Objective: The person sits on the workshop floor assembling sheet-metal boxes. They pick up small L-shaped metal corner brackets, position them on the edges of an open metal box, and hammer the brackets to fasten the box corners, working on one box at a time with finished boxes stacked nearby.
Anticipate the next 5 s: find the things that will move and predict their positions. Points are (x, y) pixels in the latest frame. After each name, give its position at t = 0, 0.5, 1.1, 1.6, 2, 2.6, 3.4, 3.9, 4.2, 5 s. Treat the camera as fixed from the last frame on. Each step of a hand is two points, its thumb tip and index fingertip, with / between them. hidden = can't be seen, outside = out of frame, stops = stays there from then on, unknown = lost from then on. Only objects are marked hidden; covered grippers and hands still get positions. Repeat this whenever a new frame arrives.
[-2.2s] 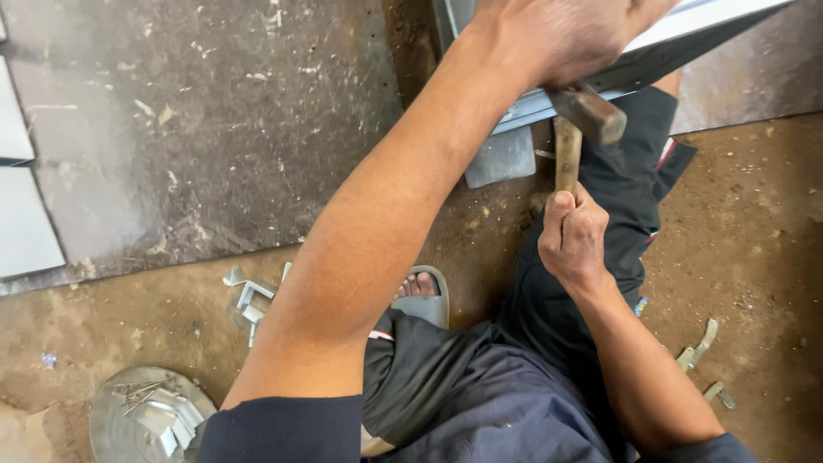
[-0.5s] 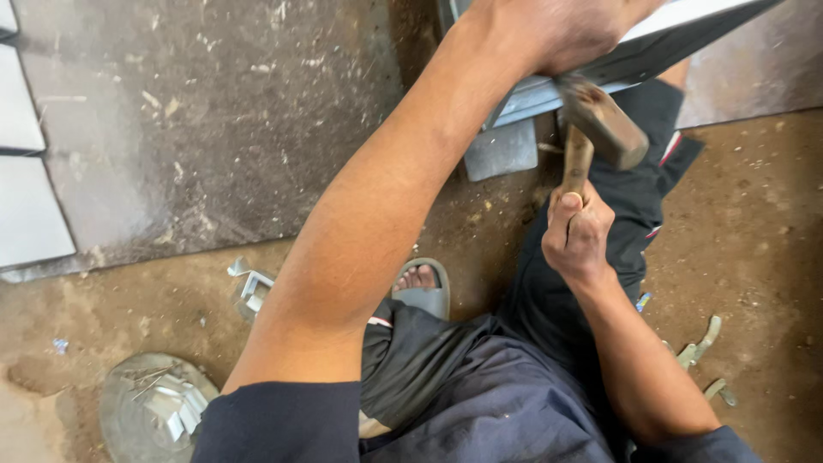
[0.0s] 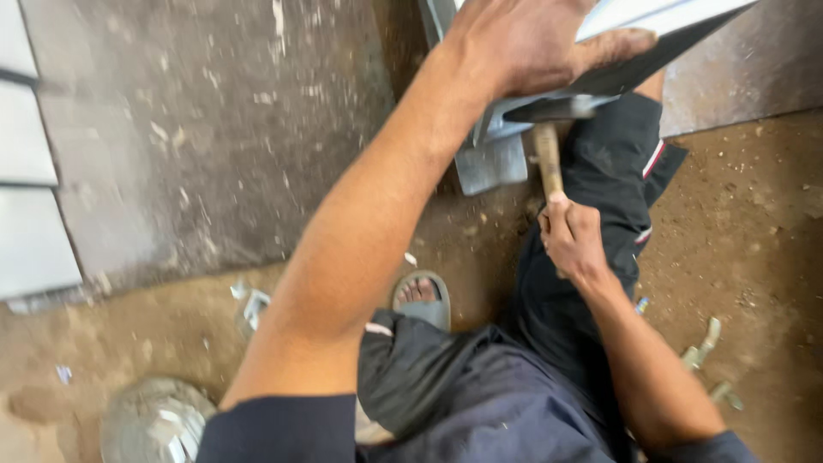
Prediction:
open sheet-metal box: hidden hidden (236, 141) (201, 117) (216, 144) (160, 181) stops
wooden-handled hammer: (549, 152) (527, 299) (515, 277) (500, 289) (492, 292) (426, 299) (405, 279) (413, 287) (427, 281) (410, 383)
small sheet-metal scrap: (238, 289) (238, 289) (238, 289) (238, 289) (238, 289) (238, 289) (211, 300) outside outside hidden
right hand: (555, 199)/(546, 232) (480, 281)/(500, 291) (471, 285)/(491, 289) (482, 275)/(500, 278) (481, 276)/(501, 278) (493, 274)/(510, 274) (504, 265)/(518, 240) (505, 266)/(510, 237) (517, 263)/(532, 241) (517, 261)/(521, 243)

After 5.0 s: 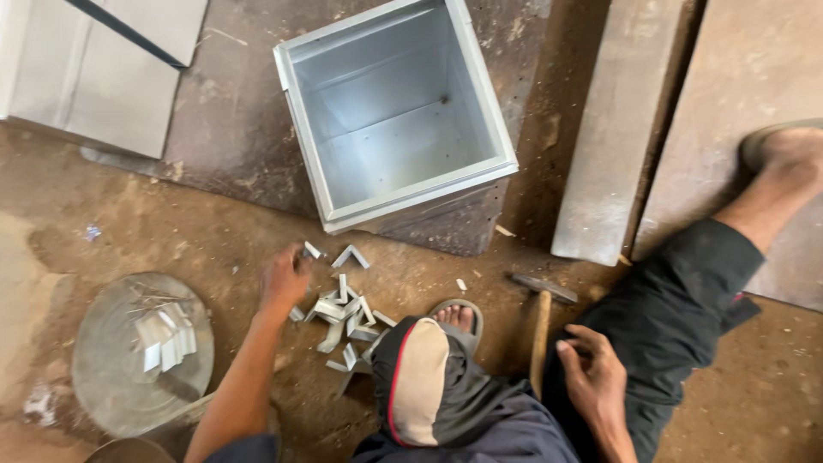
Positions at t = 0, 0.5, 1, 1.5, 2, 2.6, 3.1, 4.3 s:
open sheet-metal box: (393, 113) (393, 113) (393, 113) (393, 113) (393, 113) (404, 109) (397, 104) (408, 100)
L-shaped metal corner bracket: (309, 251) (508, 286) (510, 302) (507, 280) (546, 204) (509, 182) (506, 176) (511, 165)
left hand: (315, 263)/(311, 249) (500, 287)/(504, 300) (511, 307)/(512, 313) (502, 295)/(501, 298) (503, 220)/(514, 155) (490, 197)/(521, 163) (494, 195)/(519, 157) (496, 185)/(544, 131)
right hand: (564, 344)/(573, 329) (546, 302)/(534, 288) (528, 312)/(520, 305) (518, 290)/(512, 287) (558, 215)/(552, 210) (557, 190)/(523, 190) (524, 182)/(519, 173) (536, 320)/(530, 346)

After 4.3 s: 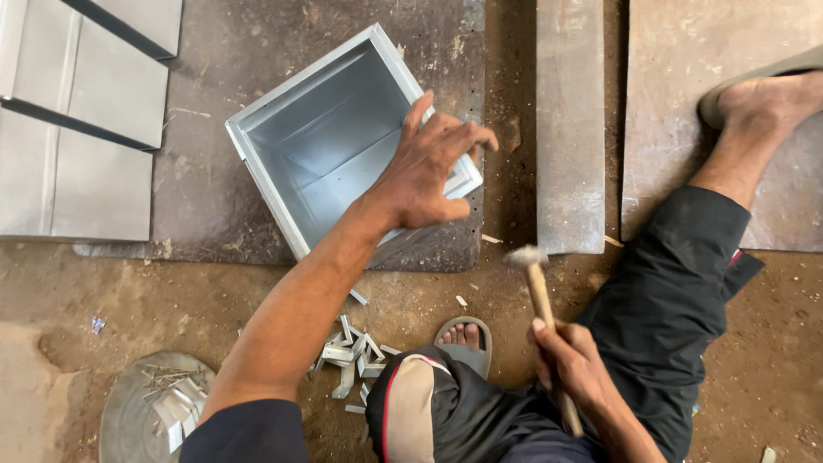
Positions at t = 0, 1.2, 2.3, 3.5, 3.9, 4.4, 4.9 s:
open sheet-metal box: (347, 144) (346, 132) (399, 212) (534, 128) (562, 115) (581, 117) (562, 129)
wooden-handled hammer: (543, 311) (530, 192) (546, 344) (546, 344) (546, 344) (546, 344) (603, 282)
L-shaped metal corner bracket: (468, 179) (471, 139) hidden hidden hidden hidden hidden
left hand: (461, 200)/(491, 140) (471, 160)/(483, 96) (550, 230)/(580, 191) (572, 152)/(657, 98) (712, 178)/(699, 116) (753, 146)/(710, 119) unknown
right hand: (538, 321)/(539, 349) (515, 201)/(497, 238) (555, 231)/(561, 219) (601, 225)/(604, 210) (600, 218)/(606, 214) (554, 313)/(570, 300) (589, 309)/(596, 335)

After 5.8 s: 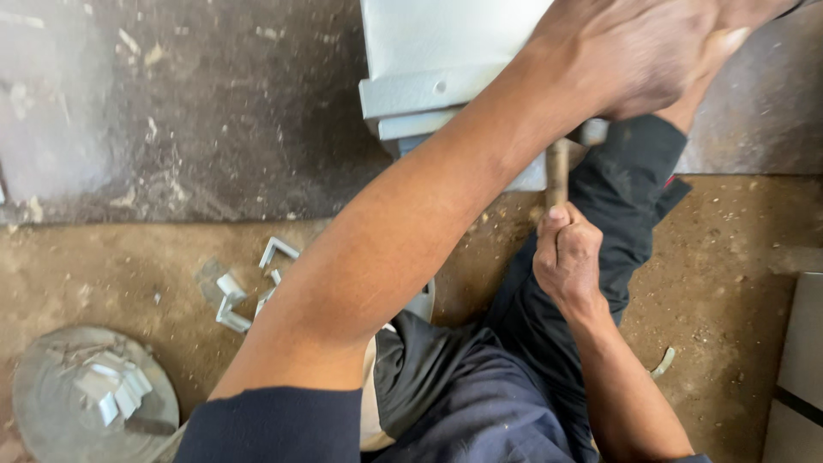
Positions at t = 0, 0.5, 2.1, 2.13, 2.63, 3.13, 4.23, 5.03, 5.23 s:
open sheet-metal box: (469, 62) (468, 51) (469, 47) (467, 50) (465, 53) (478, 43) outside (671, 49) (678, 50)
wooden-handled hammer: (558, 174) (559, 167) (547, 169) (555, 164) (542, 168) (515, 228) (490, 275) stops
left hand: (707, 46)/(727, 21) (707, 42)/(723, 19) (713, 30)/(713, 17) (711, 30)/(711, 18) (706, 39)/(693, 24) (704, 39)/(706, 8) (400, 173)/(314, 111) (592, 123)/(721, 41) (633, 96)/(766, 30)
right hand: (552, 200)/(545, 226) (553, 198)/(547, 224) (547, 202)/(545, 226) (554, 200)/(549, 226) (545, 203)/(544, 226) (521, 261)/(513, 293) (580, 126)/(593, 97) (637, 135)/(626, 130) (606, 144)/(602, 141)

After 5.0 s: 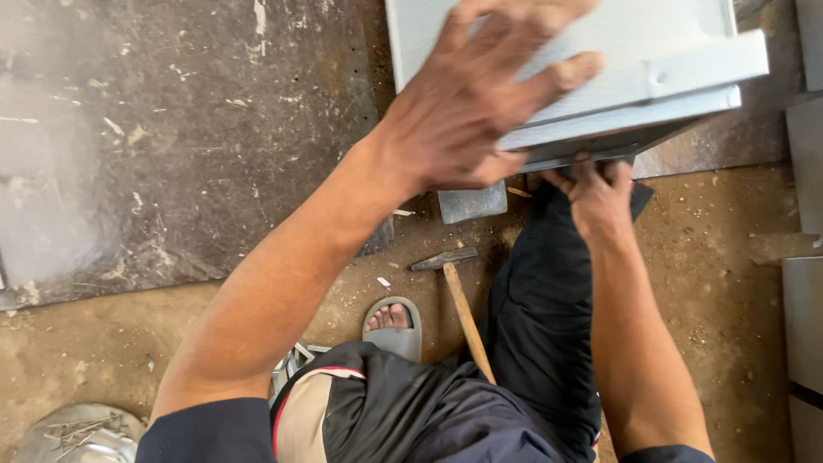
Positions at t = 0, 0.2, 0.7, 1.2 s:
left hand: (511, 149)/(588, 64) (550, 118)/(649, 44) (533, 132)/(646, 40) (537, 105)/(654, 33)
right hand: (580, 150)/(569, 147) (556, 162)/(551, 159) (444, 311)/(461, 320) (419, 280)/(439, 291)

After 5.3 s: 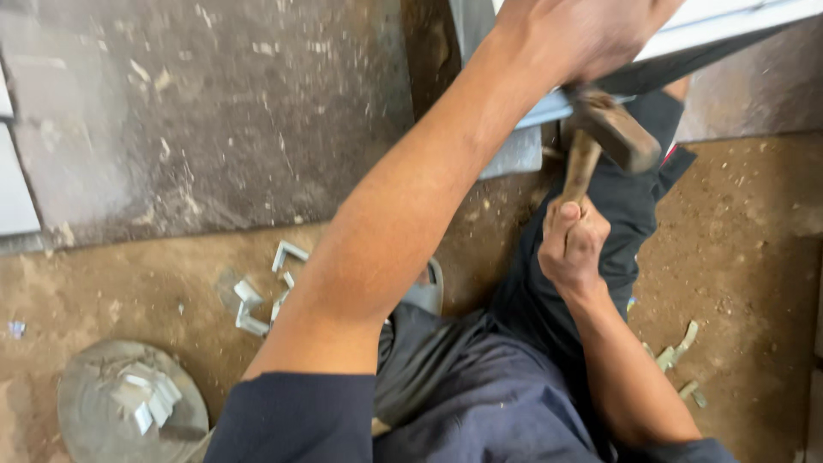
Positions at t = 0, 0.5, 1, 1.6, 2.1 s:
open sheet-metal box: (630, 45) (634, 24) (631, 8) outside (243, 51)
wooden-handled hammer: (583, 161) (557, 142) (564, 211) (493, 244) (492, 244)
left hand: outside/(645, 1) outside (613, 84)/outside outside (239, 143)/(212, 121)
right hand: (555, 189)/(550, 215) (555, 189)/(548, 212) (533, 251)/(538, 286) (473, 259)/(494, 264) (478, 263)/(505, 268)

